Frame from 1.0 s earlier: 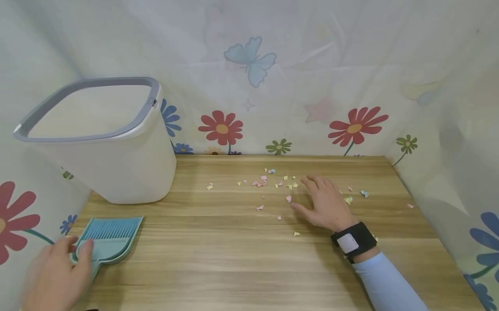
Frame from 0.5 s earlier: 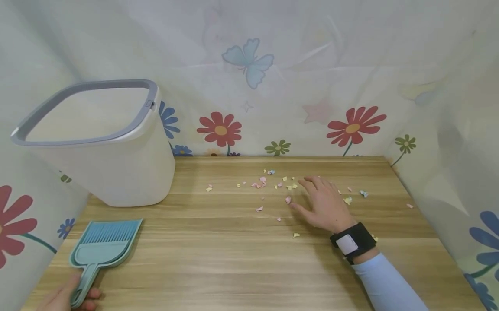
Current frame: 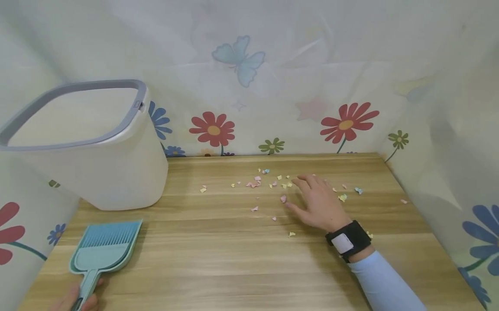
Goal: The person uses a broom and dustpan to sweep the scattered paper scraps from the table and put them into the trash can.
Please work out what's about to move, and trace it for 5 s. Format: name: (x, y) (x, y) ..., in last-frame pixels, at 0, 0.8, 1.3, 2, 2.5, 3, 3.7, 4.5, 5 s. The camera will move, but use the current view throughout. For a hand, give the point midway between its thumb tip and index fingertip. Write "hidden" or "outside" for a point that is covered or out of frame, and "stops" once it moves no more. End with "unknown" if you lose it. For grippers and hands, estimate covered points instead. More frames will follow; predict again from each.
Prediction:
teal plastic dustpan: hidden (237, 243) (255, 258) (248, 247) (263, 257) (242, 250) (218, 238) (235, 230) (242, 227)
small teal hand brush: hidden (235, 241) (257, 261) (255, 253) (283, 232) (279, 194) (262, 210) (294, 189) (274, 201)
right hand: (291, 191) (227, 284) (223, 308) (243, 272) (285, 214) (291, 194) (280, 210) (295, 179) (279, 198)

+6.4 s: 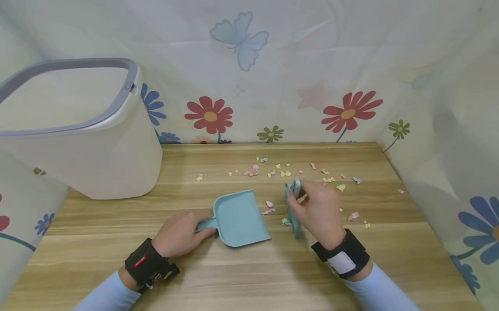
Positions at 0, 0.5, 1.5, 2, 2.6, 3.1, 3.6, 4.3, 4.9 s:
teal plastic dustpan: (239, 219) (239, 219) (226, 212) (227, 214) (230, 216) (228, 217) (228, 218) (226, 208) (178, 143)
small teal hand brush: (292, 208) (265, 199) (257, 185) (283, 194) (255, 202) (272, 201) (256, 203) (298, 209) (310, 235)
pastel paper scraps: (281, 181) (246, 211) (221, 209) (225, 211) (231, 210) (230, 211) (229, 214) (227, 205) (179, 147)
left hand: (223, 222) (223, 225) (210, 221) (209, 218) (210, 218) (210, 219) (209, 220) (206, 213) (150, 165)
right hand: (295, 191) (274, 182) (261, 186) (286, 183) (259, 185) (271, 188) (266, 186) (314, 190) (328, 211)

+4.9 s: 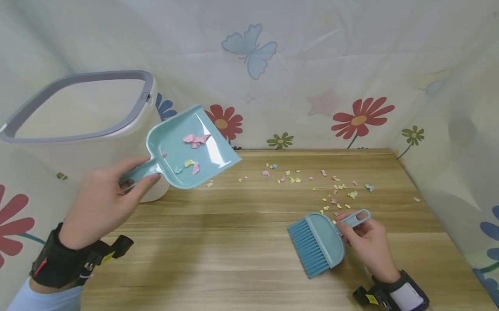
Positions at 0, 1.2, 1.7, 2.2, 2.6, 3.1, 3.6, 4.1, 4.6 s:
teal plastic dustpan: (189, 149) hidden hidden (97, 116) (162, 173) (198, 221) (199, 229) (206, 231) (214, 226)
small teal hand brush: (320, 242) (316, 245) (317, 245) (307, 234) (270, 189) (227, 173) (224, 175) (259, 187) (274, 186)
pastel paper scraps: (191, 151) hidden (334, 185) stops
right hand: (338, 218) (335, 220) (335, 221) (326, 207) (291, 175) (243, 163) (240, 167) (279, 180) (295, 182)

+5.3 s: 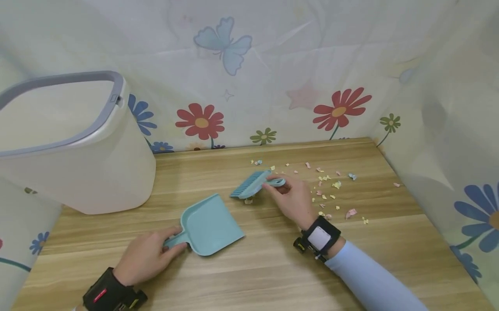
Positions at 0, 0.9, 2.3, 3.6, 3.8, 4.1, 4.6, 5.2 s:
teal plastic dustpan: (210, 225) (221, 220) (229, 218) (233, 222) (232, 223) (236, 228) stops
small teal hand brush: (253, 185) (287, 175) (278, 175) (274, 198) (278, 207) (273, 212) (266, 206) (275, 211)
pastel paper scraps: (324, 185) (324, 185) (324, 185) (237, 219) (236, 220) (240, 224) stops
left hand: (191, 234) (204, 225) (212, 224) (216, 230) (216, 231) (219, 234) stops
right hand: (268, 181) (300, 170) (289, 180) (286, 182) (284, 186) (280, 191) (282, 186) (281, 190)

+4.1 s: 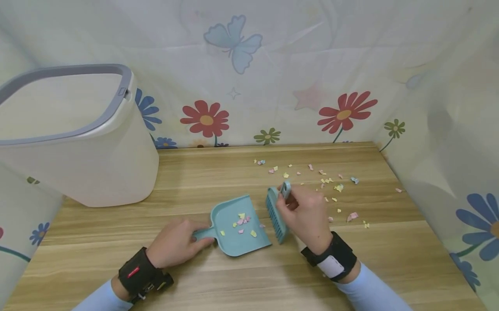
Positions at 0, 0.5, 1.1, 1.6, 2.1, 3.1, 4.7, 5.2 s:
teal plastic dustpan: (238, 226) (240, 228) (239, 228) (235, 223) (219, 198) hidden (83, 88) (177, 149)
pastel paper scraps: (242, 223) (243, 225) (242, 226) (238, 220) (222, 194) hidden (328, 182) (328, 182)
left hand: (221, 232) (222, 233) (220, 233) (218, 225) (198, 205) unknown

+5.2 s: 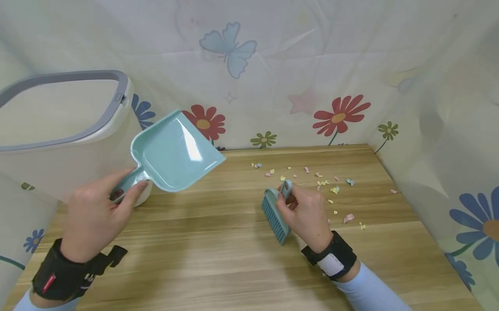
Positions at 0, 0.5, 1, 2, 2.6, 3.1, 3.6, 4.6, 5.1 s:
teal plastic dustpan: (174, 153) (214, 200) (225, 216) stops
small teal hand brush: (275, 213) (276, 213) (276, 213) (260, 167) (268, 196) (283, 173) (281, 193) (264, 196) (256, 201)
pastel paper scraps: (324, 184) (324, 184) (324, 184) (324, 184) (324, 184) (324, 184) (268, 199) (216, 220) (215, 221)
left hand: (151, 177) (196, 208) (207, 219) stops
right hand: (283, 193) (285, 193) (286, 191) (277, 172) (288, 201) (298, 166) (283, 176) (268, 175) (260, 179)

